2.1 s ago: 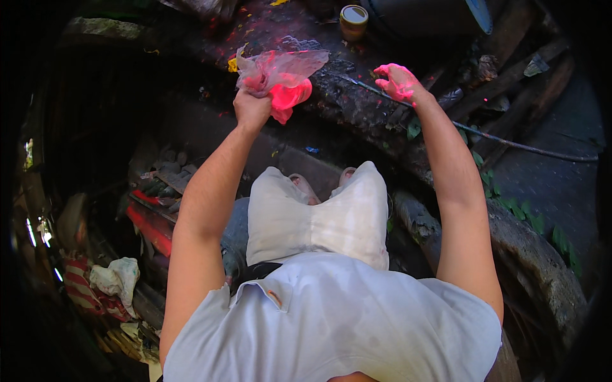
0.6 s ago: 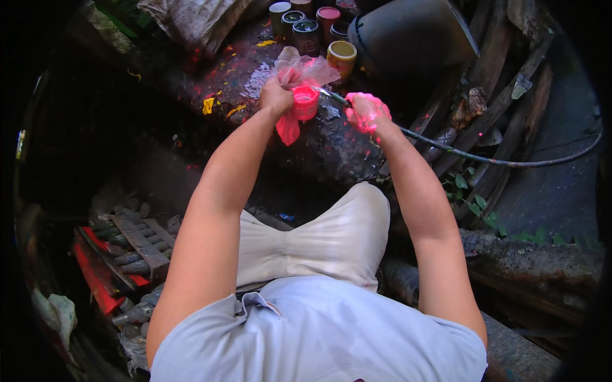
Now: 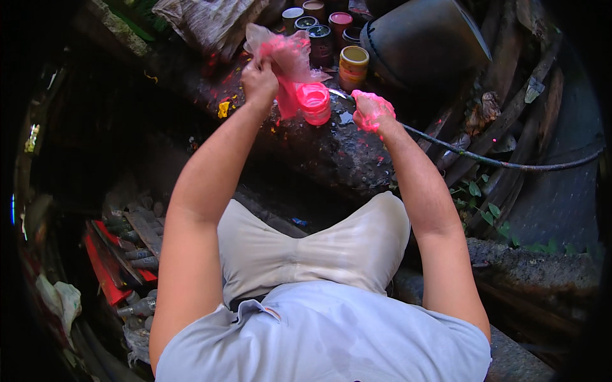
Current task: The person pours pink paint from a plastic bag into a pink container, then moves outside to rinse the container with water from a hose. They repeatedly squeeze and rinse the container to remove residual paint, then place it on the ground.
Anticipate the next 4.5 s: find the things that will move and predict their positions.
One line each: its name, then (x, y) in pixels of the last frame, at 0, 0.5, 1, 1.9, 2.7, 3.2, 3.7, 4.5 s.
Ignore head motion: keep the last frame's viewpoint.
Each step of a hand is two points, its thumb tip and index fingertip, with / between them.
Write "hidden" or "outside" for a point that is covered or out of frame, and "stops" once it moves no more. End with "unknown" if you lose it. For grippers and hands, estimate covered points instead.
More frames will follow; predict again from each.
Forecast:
pink plastic paint jar: (315, 103) (315, 103) (315, 103) (315, 103) (315, 103) (315, 103) (315, 103) (341, 107)
paint-stained clear plastic bag: (282, 59) (322, 92) (317, 118) (334, 119) (335, 96) (330, 97) (331, 91) (339, 95)
dark water hose with metal tip: (483, 159) (483, 162) (482, 163) (477, 166) (481, 168) (496, 172) stops
left hand: (270, 54)/(270, 53) (309, 79)/(307, 69) (318, 91)/(316, 92) (323, 87)/(317, 90) (327, 102)/(322, 98) (325, 101)/(322, 104) (332, 110)/(323, 113) (337, 118)/(336, 114)
right hand: (362, 112)/(358, 104) (359, 104)/(357, 99) (342, 114)/(352, 106) (355, 118)/(357, 114) (355, 117)/(356, 116) (354, 121)/(357, 120) (354, 118)/(356, 117) (359, 120)/(358, 113)

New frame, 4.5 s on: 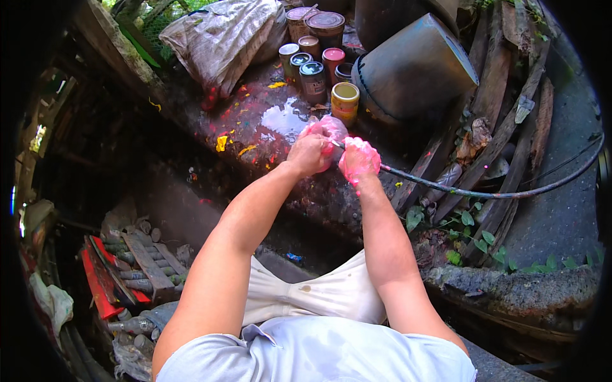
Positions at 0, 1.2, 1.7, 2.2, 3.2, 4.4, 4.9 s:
pink plastic paint jar: (328, 141) (338, 138) (347, 145) (326, 160) (312, 82) outside outside
paint-stained clear plastic bag: (328, 130) (342, 126) (352, 137) (334, 151) (336, 81) (289, 17) (257, 35)
dark water hose with metal tip: (483, 196) (494, 196) stops
left hand: (327, 153)/(325, 149) (345, 149)/(331, 119) (352, 158)/(340, 112) (322, 141)/(335, 149) (300, 86)/(321, 81) (227, 4)/(259, 5) (195, 21)/(228, 21)
right hand: (347, 153)/(347, 147) (361, 148)/(358, 139) (347, 150)/(341, 145) (332, 171)/(327, 166) (345, 91)/(347, 87) unknown

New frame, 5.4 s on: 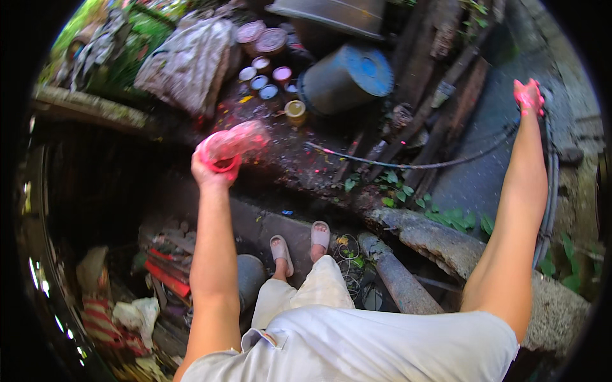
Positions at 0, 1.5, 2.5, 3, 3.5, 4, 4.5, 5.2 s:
pink plastic paint jar: (219, 160) (177, 128) (231, 136) (247, 130) (233, 124) (245, 120) (231, 119) (248, 113)
left hand: (202, 141)/(217, 129) (151, 121)/(173, 109) (209, 125)/(227, 125) (224, 120)/(243, 127) (212, 121)/(230, 113) (226, 111)/(243, 108) (211, 120)/(231, 107) (234, 107)/(252, 102)
right hand: (517, 81)/(534, 81) (199, 144)/(190, 143) (219, 159)/(217, 158) (250, 142)/(249, 142) (265, 139)/(261, 137) (249, 135)/(247, 128) (258, 131)/(255, 122) (266, 126)/(263, 117)

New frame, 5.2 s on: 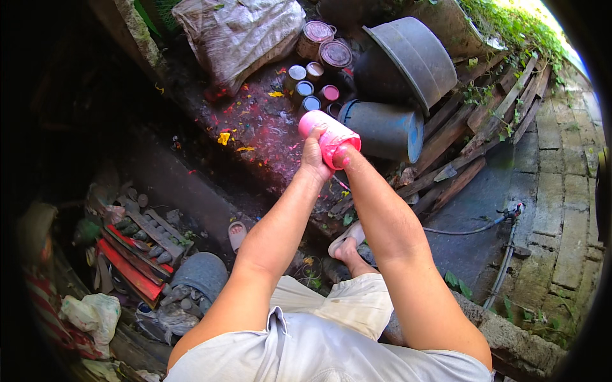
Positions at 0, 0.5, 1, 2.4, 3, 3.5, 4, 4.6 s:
pink plastic paint jar: (329, 138) (327, 140) (328, 144) (326, 147) (329, 155) (326, 155) (327, 164) (315, 145)
left hand: (322, 125)/(333, 126) (325, 118)/(330, 126) (317, 128)/(330, 128) (315, 132)/(326, 132) (318, 137)/(328, 138) (318, 133)/(325, 137) (319, 149)/(329, 149) (308, 126)/(314, 128)
right hand: (312, 145)/(310, 133) (310, 149)/(310, 138) (339, 136)/(331, 122) (312, 155)/(312, 144) (316, 160)/(314, 151) (307, 152)/(305, 142) (328, 145)/(318, 134) (308, 145)/(305, 132)

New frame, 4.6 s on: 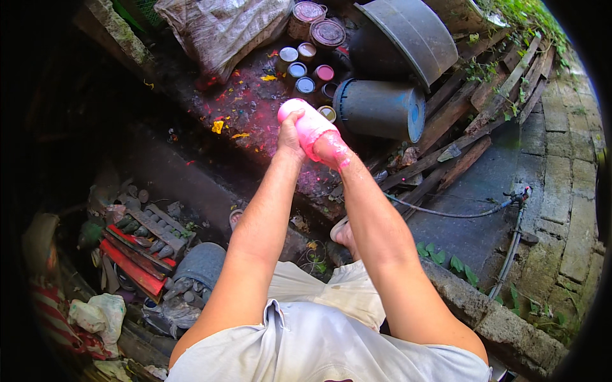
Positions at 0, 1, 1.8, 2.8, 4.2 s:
left hand: (299, 108)/(306, 110) (306, 120)/(312, 122) (299, 114)/(310, 117) (296, 115)/(304, 120) (296, 119)/(307, 120)
right hand: (299, 128)/(296, 114) (313, 154)/(318, 146) (310, 158)/(315, 149) (311, 173)/(308, 158) (318, 176)/(320, 156)

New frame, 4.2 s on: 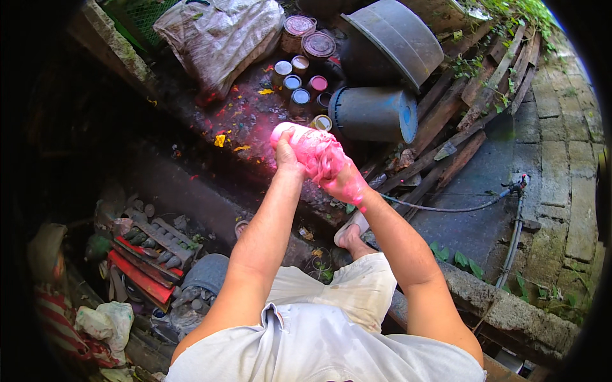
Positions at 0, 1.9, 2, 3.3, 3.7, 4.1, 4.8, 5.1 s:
pink plastic paint jar: (299, 144) (305, 136) (303, 134) (303, 136) (305, 138) (310, 137) (308, 147) (307, 151)
paint-stained clear plastic bag: (324, 159) (325, 150) (324, 149) (342, 150) (344, 144) (326, 166) (336, 171) (333, 172)
left hand: (291, 127)/(302, 128) (296, 124)/(311, 122) (294, 124)/(310, 121) (294, 127)/(308, 117) (300, 127)/(314, 119) (302, 122)/(308, 122) (298, 129)/(302, 136) (298, 133)/(307, 133)
right hand: (314, 177)/(314, 159) (310, 158)/(314, 154) (311, 153)/(315, 150) (332, 135)/(340, 137) (320, 138)/(331, 139) (319, 176)/(313, 165) (326, 180)/(320, 170) (317, 179)/(314, 171)

